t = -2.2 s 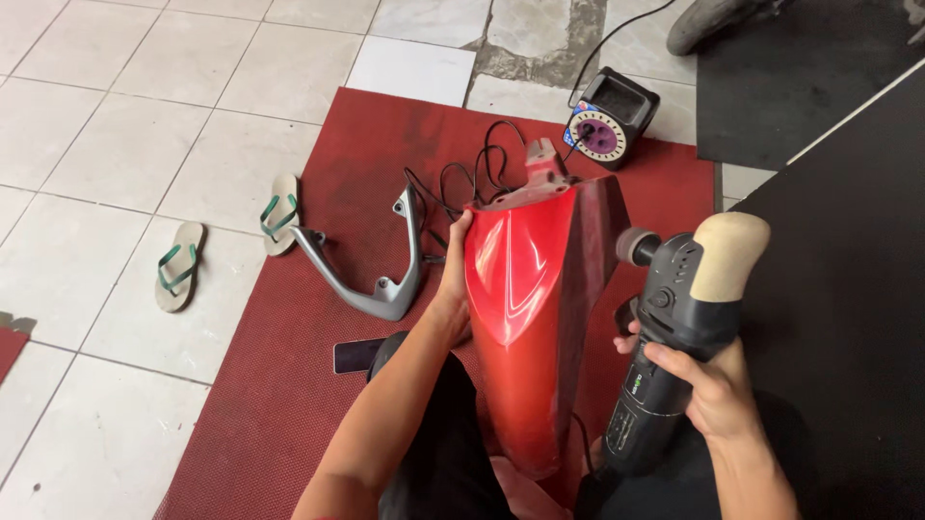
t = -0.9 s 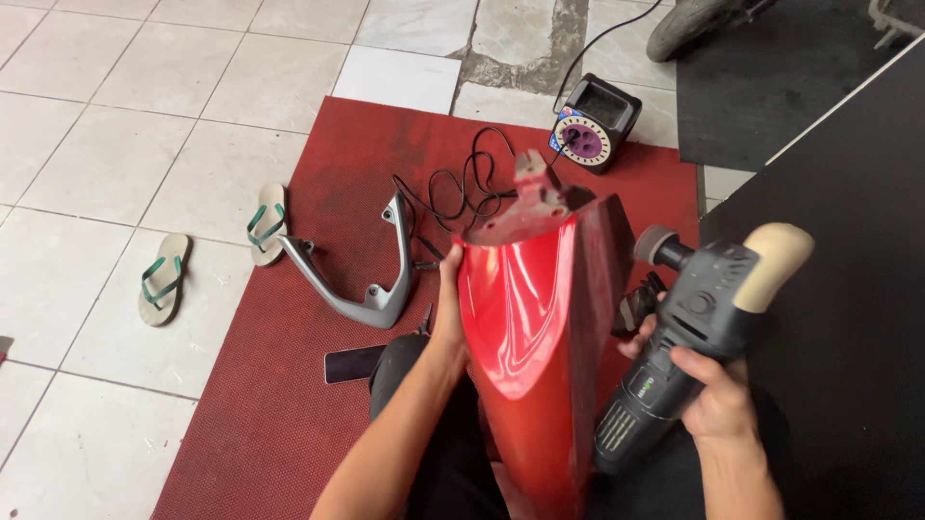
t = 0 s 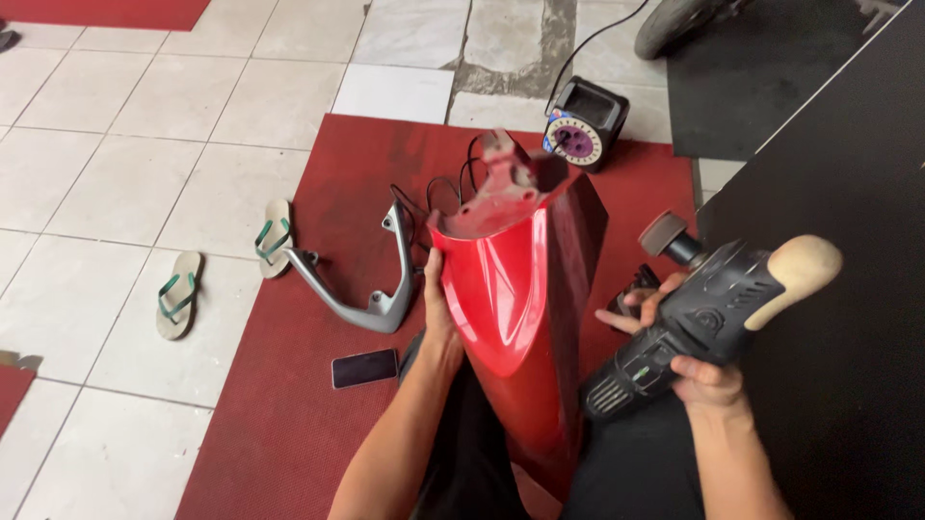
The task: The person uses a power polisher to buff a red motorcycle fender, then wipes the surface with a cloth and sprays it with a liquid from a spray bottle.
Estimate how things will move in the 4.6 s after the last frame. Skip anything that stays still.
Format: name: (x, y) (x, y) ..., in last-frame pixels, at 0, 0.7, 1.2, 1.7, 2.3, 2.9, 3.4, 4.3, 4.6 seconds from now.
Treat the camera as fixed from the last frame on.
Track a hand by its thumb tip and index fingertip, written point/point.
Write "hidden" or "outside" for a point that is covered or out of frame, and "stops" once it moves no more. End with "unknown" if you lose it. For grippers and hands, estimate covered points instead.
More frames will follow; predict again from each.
red motorcycle fender: (520, 311) (530, 327) (534, 318) (554, 318) (541, 306) (604, 367) (598, 372) (614, 378) (617, 386)
black power polisher with cream head: (699, 326) (814, 328) (746, 357) (741, 379) (743, 392) (751, 383) (714, 358) (686, 351) (687, 343)
left hand: (430, 252)/(467, 235) (449, 244)/(497, 242) (463, 249)/(500, 251) (514, 175)/(487, 202) (571, 208)/(563, 206) (611, 262)/(614, 273) (606, 246)/(596, 260) (616, 249)/(621, 266) (624, 255)/(621, 272)
right hand: (677, 366)/(665, 290) (804, 366)/(774, 296) (727, 387)/(705, 340) (742, 412)/(704, 345) (723, 422)/(706, 363) (709, 407)/(711, 367) (675, 368)/(679, 348) (655, 357)/(659, 348) (655, 351)/(659, 340)

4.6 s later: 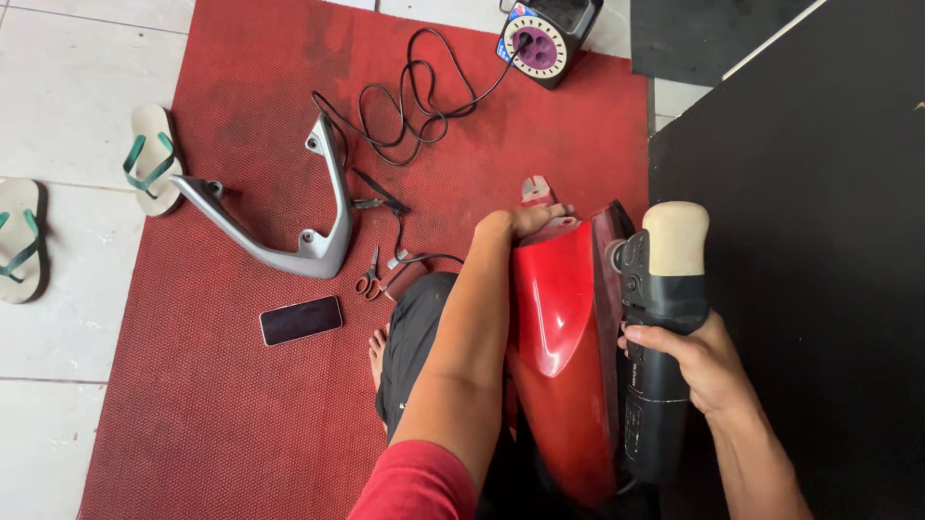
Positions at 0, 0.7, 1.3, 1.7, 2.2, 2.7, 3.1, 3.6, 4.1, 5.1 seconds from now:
red motorcycle fender: (565, 350) (565, 351) (561, 350) (561, 348) (561, 347) (550, 359) (549, 359) (554, 359) (561, 360) (568, 364)
left hand: (570, 210)/(560, 224) (575, 211)/(570, 224) (577, 211)/(566, 225) (573, 207)/(573, 221) (571, 207)/(571, 217) (560, 217)/(566, 223) (563, 219)/(566, 225) (564, 223)/(569, 223) (573, 218)/(577, 222) (588, 221)/(571, 227)
right hand: (632, 333)/(632, 318) (632, 329)/(634, 314) (627, 327)/(630, 306) (628, 326)/(631, 310) (624, 324)/(627, 305) (623, 332)/(622, 308) (634, 351)/(639, 322) (631, 325)/(635, 299) (641, 335)/(645, 312) (641, 328)/(644, 312)

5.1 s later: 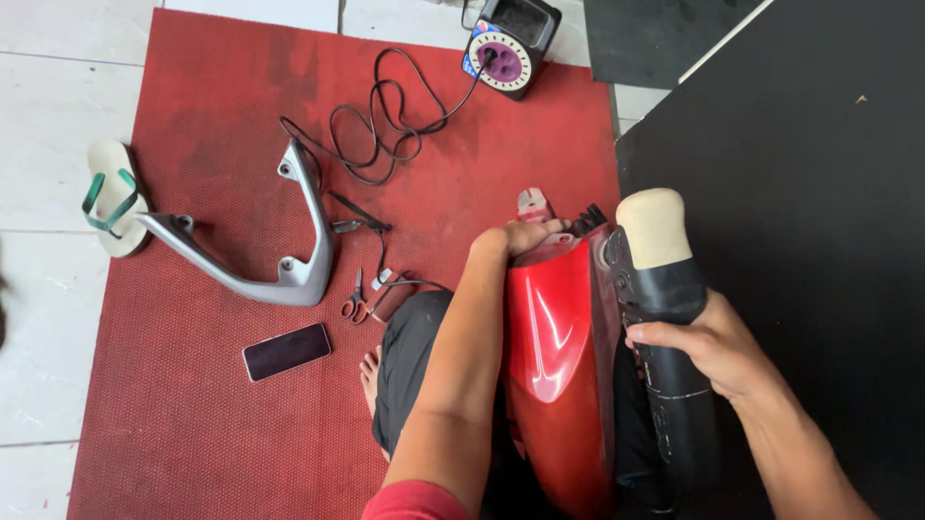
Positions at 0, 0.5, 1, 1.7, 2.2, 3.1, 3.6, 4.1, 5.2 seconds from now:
black power polisher with cream head: (666, 318) (669, 317) (674, 322) (668, 305) (671, 326) (673, 342) (669, 340) (673, 347) (672, 332)
right hand: (637, 331)/(637, 313) (638, 330)/(637, 311) (643, 335)/(642, 314) (637, 319)/(637, 302) (642, 341)/(641, 320) (644, 357)/(643, 332) (640, 354)/(641, 332) (645, 361)/(646, 328) (640, 349)/(639, 322)

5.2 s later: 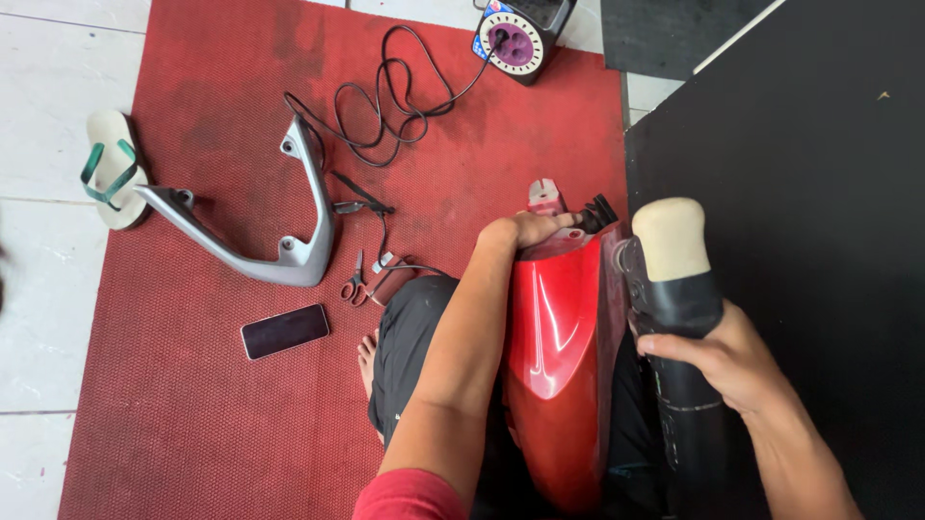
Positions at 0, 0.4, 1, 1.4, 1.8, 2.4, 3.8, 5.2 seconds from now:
black power polisher with cream head: (678, 329) (677, 317) (672, 312) (676, 323) (676, 305) (669, 306) (672, 349) (677, 385)
left hand: (580, 219)/(553, 227) (581, 218)/(553, 224) (579, 222)/(555, 225) (578, 219)/(556, 223) (577, 219)/(554, 224) (577, 220)/(559, 222) (584, 218)/(572, 226) (576, 222)/(561, 227)
right hand: (645, 345)/(645, 318) (645, 329)/(644, 303) (643, 324)/(643, 298) (646, 337)/(645, 312) (644, 324)/(643, 299) (644, 327)/(641, 295) (648, 373)/(639, 344) (652, 402)/(651, 371)

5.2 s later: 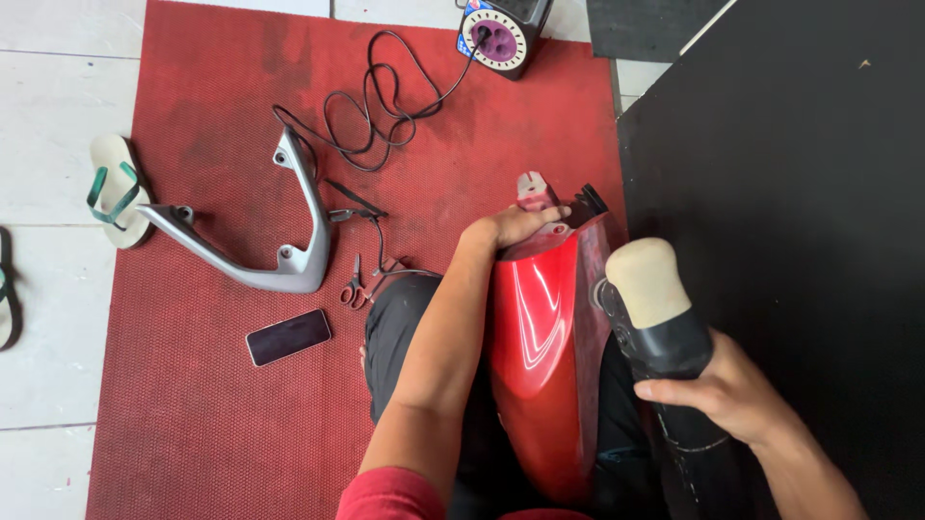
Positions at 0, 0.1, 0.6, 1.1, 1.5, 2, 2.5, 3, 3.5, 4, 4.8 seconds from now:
black power polisher with cream head: (671, 373) (674, 380) (674, 369) (667, 340) (677, 380) (671, 330) (670, 343) (673, 402) (674, 422) (674, 417) (666, 400)
right hand: (646, 390)/(645, 358) (648, 398)/(651, 368) (645, 386)/(644, 356) (638, 357)/(636, 326) (647, 397)/(646, 363) (640, 350)/(636, 322) (642, 365)/(637, 340) (646, 422)/(645, 394) (649, 444)/(649, 412) (649, 442)/(649, 409) (642, 425)/(639, 387)

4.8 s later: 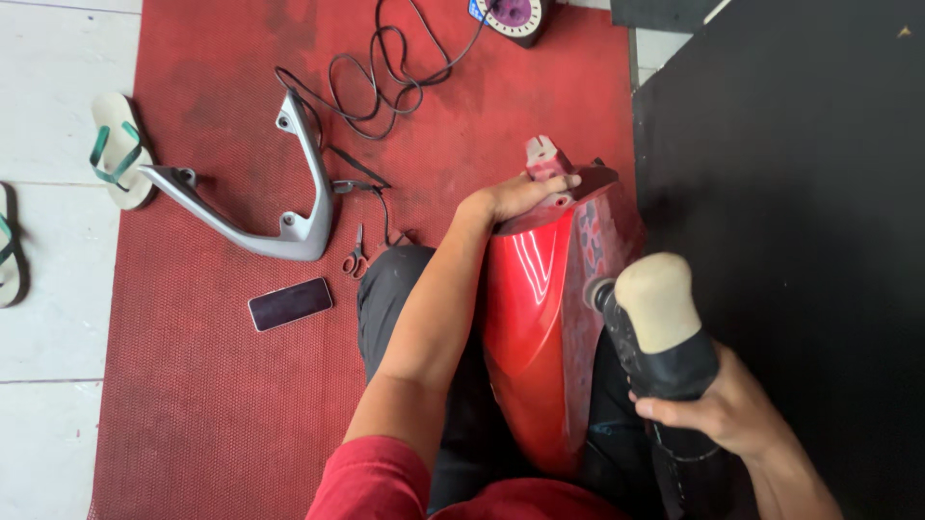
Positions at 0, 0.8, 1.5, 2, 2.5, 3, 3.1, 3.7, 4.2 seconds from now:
black power polisher with cream head: (671, 383) (668, 334) (670, 313) (679, 396) (675, 380) (712, 381) (702, 380) (693, 358) (689, 333)
right hand: (644, 407)/(644, 369) (639, 354)/(638, 325) (639, 340)/(634, 312) (652, 423)/(651, 390) (643, 402)/(644, 370) (688, 418)/(673, 371) (678, 416)/(665, 374) (668, 386)/(656, 353) (663, 361)/(651, 329)

